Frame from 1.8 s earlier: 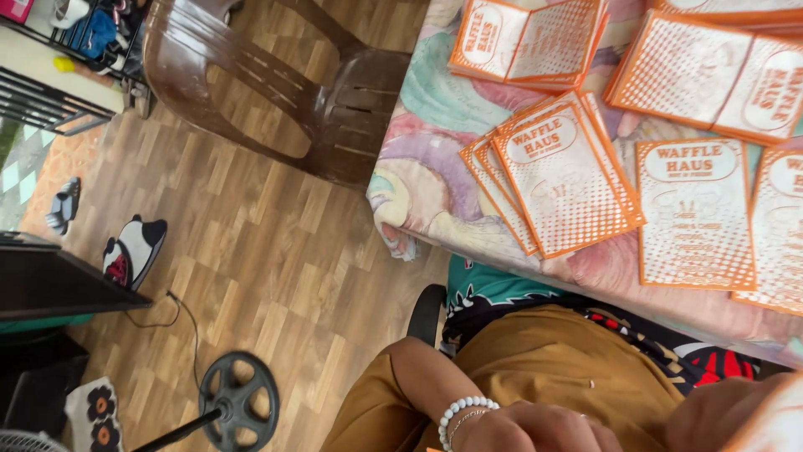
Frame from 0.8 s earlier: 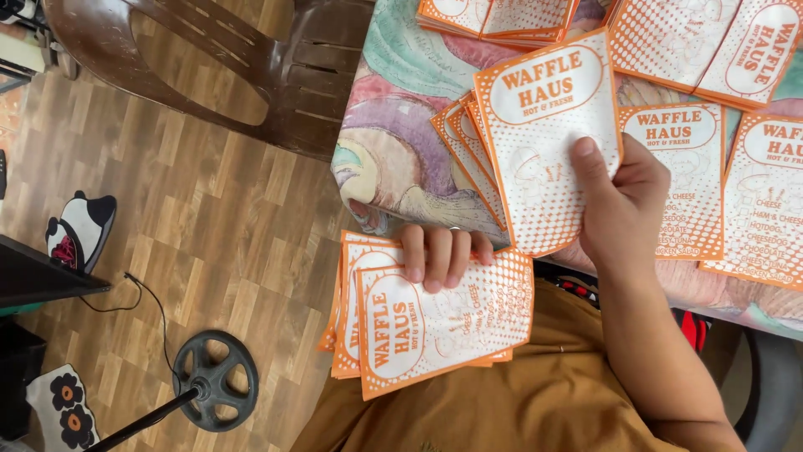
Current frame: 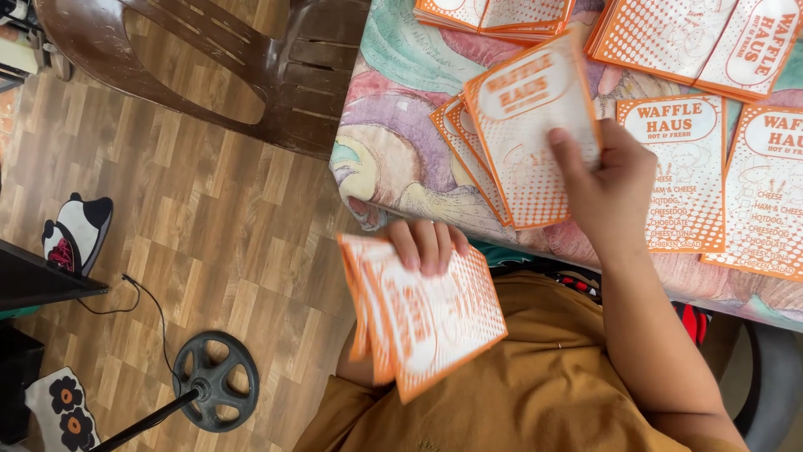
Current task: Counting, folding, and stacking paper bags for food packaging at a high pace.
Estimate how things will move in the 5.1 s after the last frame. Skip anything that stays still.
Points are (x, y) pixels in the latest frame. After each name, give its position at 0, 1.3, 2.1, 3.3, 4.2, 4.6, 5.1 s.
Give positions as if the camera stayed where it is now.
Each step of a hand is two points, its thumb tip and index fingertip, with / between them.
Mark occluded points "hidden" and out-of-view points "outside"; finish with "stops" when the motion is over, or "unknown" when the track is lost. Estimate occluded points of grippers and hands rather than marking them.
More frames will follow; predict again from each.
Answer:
bunch of orange and white Waffle Haus paper bags: (424, 314) (447, 195) (445, 199) (464, 286) (450, 223) (441, 216) (443, 310)
Waffle Haus paper bag: hidden hidden hidden (543, 124) (537, 148) (537, 148) hidden
left hand: (376, 273)/(410, 267) (436, 188)/(417, 161) (428, 196)/(419, 171) (374, 291)/(436, 264) (437, 223)/(427, 212) (435, 218)/(419, 198) (399, 286)/(430, 287)
right hand: (562, 129)/(586, 156) (555, 147)/(573, 115) (579, 138)/(597, 98) (594, 141)/(639, 109) (535, 210)/(545, 161) (508, 238)/(518, 222) (579, 148)/(628, 101)

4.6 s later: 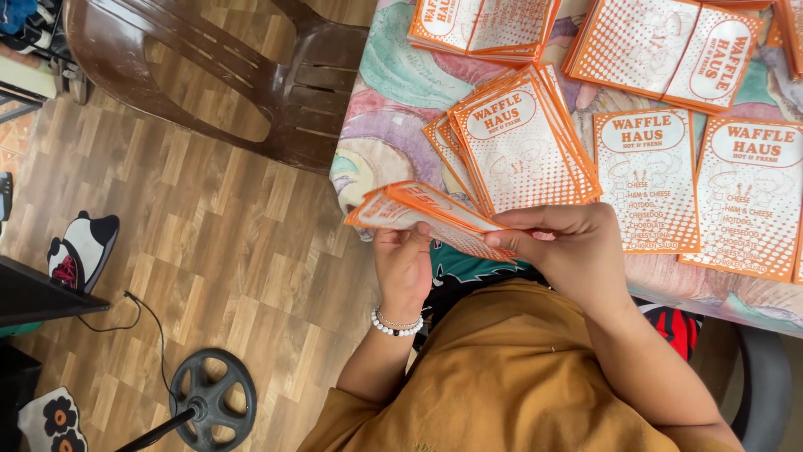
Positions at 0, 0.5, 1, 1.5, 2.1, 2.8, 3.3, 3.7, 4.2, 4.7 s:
bunch of orange and white Waffle Haus paper bags: (433, 220) (431, 301) (437, 216) (420, 237) (420, 228) (433, 268) (436, 255) (440, 259) (482, 286) (485, 327)
Waffle Haus paper bag: hidden hidden hidden (516, 136) (510, 154) stops
Waffle Haus paper bag: hidden hidden hidden hidden hidden (470, 248) (495, 237) (485, 244) (496, 232) (497, 270)
left hand: (427, 221)/(412, 203) (389, 278)/(419, 280) (430, 214)/(417, 197) (410, 230)/(398, 223) (415, 222)/(403, 213) (392, 216)/(432, 201) (433, 209)/(428, 204) (446, 240)/(438, 235) (475, 270)/(464, 233) (500, 305)/(500, 276)
right hand: (492, 235)/(501, 219) (558, 153)/(598, 108) (482, 221)/(483, 203) (562, 145)/(585, 135) (488, 239)/(478, 216) (511, 245)/(510, 212) (480, 307)/(482, 281) (479, 325)/(487, 279) (526, 396)/(472, 282) (536, 379)/(479, 303)

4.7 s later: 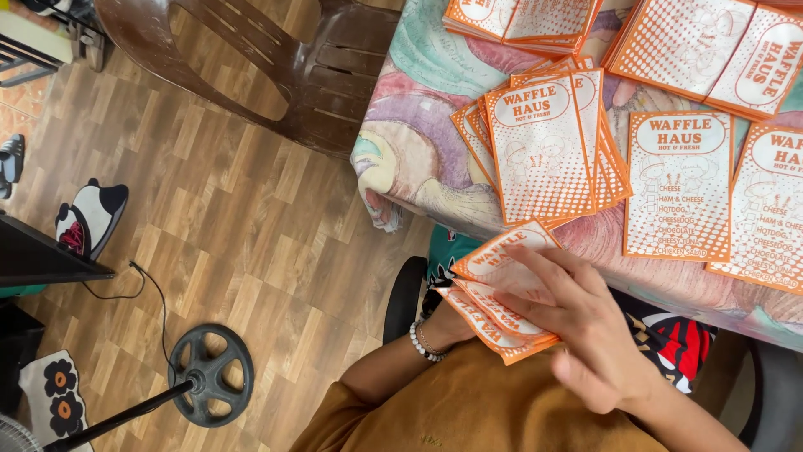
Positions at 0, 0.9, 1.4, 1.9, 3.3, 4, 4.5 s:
bunch of orange and white Waffle Haus paper bags: (496, 320) (483, 307) (506, 343) (457, 312) (440, 330) (473, 216) (465, 233)
Waffle Haus paper bag: (514, 264) (540, 301) (581, 310) (560, 274) (572, 259) (552, 148) (552, 148)
left hand: (512, 299)/(514, 271) (495, 307)/(517, 264) (477, 347)/(511, 328) (468, 268)/(480, 308) (427, 247)/(474, 321) (473, 235)/(470, 211) (462, 230)/(446, 214)
right hand: (554, 374)/(496, 295) (528, 321)/(538, 293) (600, 329)/(585, 312) (565, 273)/(575, 251) (587, 275)/(602, 243) (542, 231)/(538, 173) (523, 236)/(536, 212)

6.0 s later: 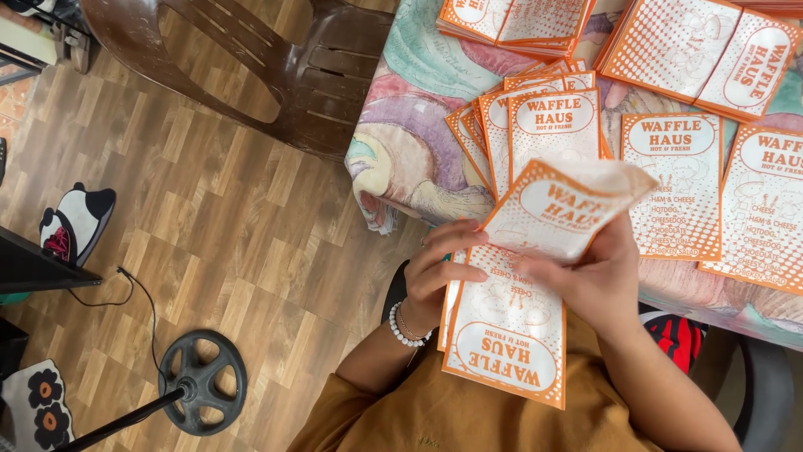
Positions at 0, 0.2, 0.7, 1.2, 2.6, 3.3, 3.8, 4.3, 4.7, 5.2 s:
bunch of orange and white Waffle Haus paper bags: (506, 320) (509, 319) (517, 309) (513, 313) (473, 302) (481, 206) (465, 204) (445, 254) (442, 269) (458, 351)
Waffle Haus paper bag: (565, 211) (597, 182) (585, 148) (567, 151) (561, 152) (564, 159) stops
Waffle Haus paper bag: hidden hidden hidden hidden hidden (509, 183) (507, 194) (474, 194) (481, 197) (459, 245)
left hand: (484, 286)/(488, 281) (470, 285)/(484, 283) (472, 289)/(488, 290) (475, 290)/(486, 290) (429, 271)/(455, 262) (467, 221)/(467, 199) (470, 231)/(465, 203) (446, 224)/(460, 237) (423, 233)/(443, 225) (415, 314)/(435, 302)
right hand: (527, 269)/(591, 177) (548, 218)/(593, 193) (557, 179)/(601, 125) (550, 190)/(591, 130) (556, 253)/(632, 140) (538, 279)/(630, 192) (519, 284)/(534, 279) (518, 293)/(544, 274) (527, 299)/(540, 292) (541, 315)/(546, 306)

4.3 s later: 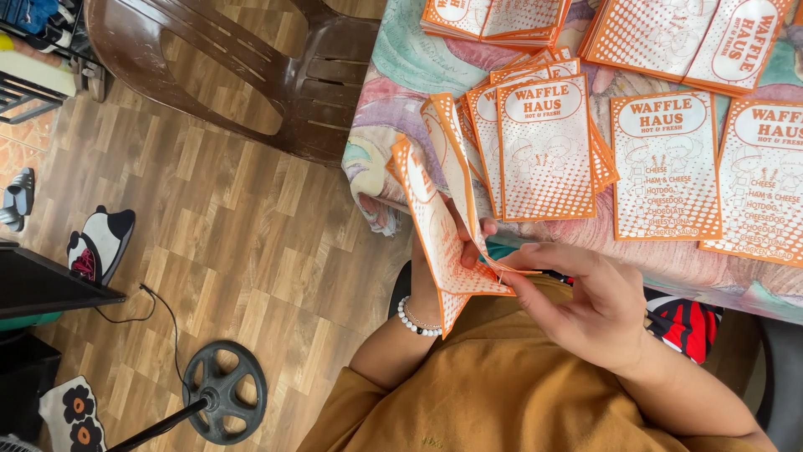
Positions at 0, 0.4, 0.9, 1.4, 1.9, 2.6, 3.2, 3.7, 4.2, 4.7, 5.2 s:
bunch of orange and white Waffle Haus paper bags: (439, 245) (433, 258) (448, 335) (426, 281) (416, 278) (436, 248) (417, 214) (426, 200) (420, 212) (433, 215) (437, 215)
Waffle Haus paper bag: (462, 182) (465, 182) (444, 230) (473, 169) (503, 157) (513, 175) (535, 127) (528, 129) stops
left hand: (439, 215)/(453, 227) (413, 223)/(431, 214) (405, 302)/(424, 289) (398, 246)/(411, 231) (392, 235)/(408, 223) (435, 238)/(428, 211) (422, 222)/(421, 195) (424, 208)/(409, 174) (431, 215)/(430, 190) (439, 212)/(451, 197) (439, 233)/(466, 210)
right hand: (509, 277)/(532, 255) (516, 281)/(527, 274) (532, 297)/(536, 287) (531, 253)/(553, 221) (549, 236)/(591, 196) (552, 216)/(596, 184) (578, 178)/(599, 160) (548, 211)/(561, 187) (489, 285)/(493, 257) (442, 316)/(446, 289) (450, 291)/(445, 293)

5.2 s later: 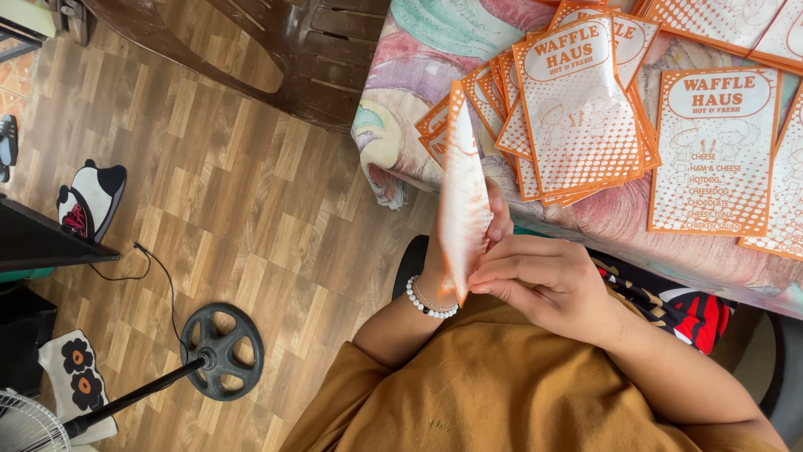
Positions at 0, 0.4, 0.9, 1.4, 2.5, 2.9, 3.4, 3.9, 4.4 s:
bunch of orange and white Waffle Haus paper bags: (462, 195) (492, 189) (504, 194) (547, 173) (529, 166) (550, 127) (557, 96) (549, 115) (534, 114)
loose pile of Waffle Haus paper bags: (565, 108) (565, 108) (565, 108) (565, 108) (565, 108) (565, 108) (565, 108) (557, 100) (537, 94)
left hand: (459, 214)/(491, 190) (502, 220)/(498, 204) (468, 211)/(461, 187) (508, 273)/(503, 236) (471, 244)/(482, 233) (484, 215)/(496, 185) (536, 167)/(526, 118) (506, 150)/(469, 100) (513, 162)/(469, 106)
right hand: (476, 281)/(469, 283) (473, 276)/(468, 275) (476, 265)/(473, 263) (511, 240)/(514, 234) (570, 284)/(560, 238) (576, 190)/(574, 155) (635, 123)/(682, 54) (569, 124)/(654, 50) (560, 130)/(628, 44)

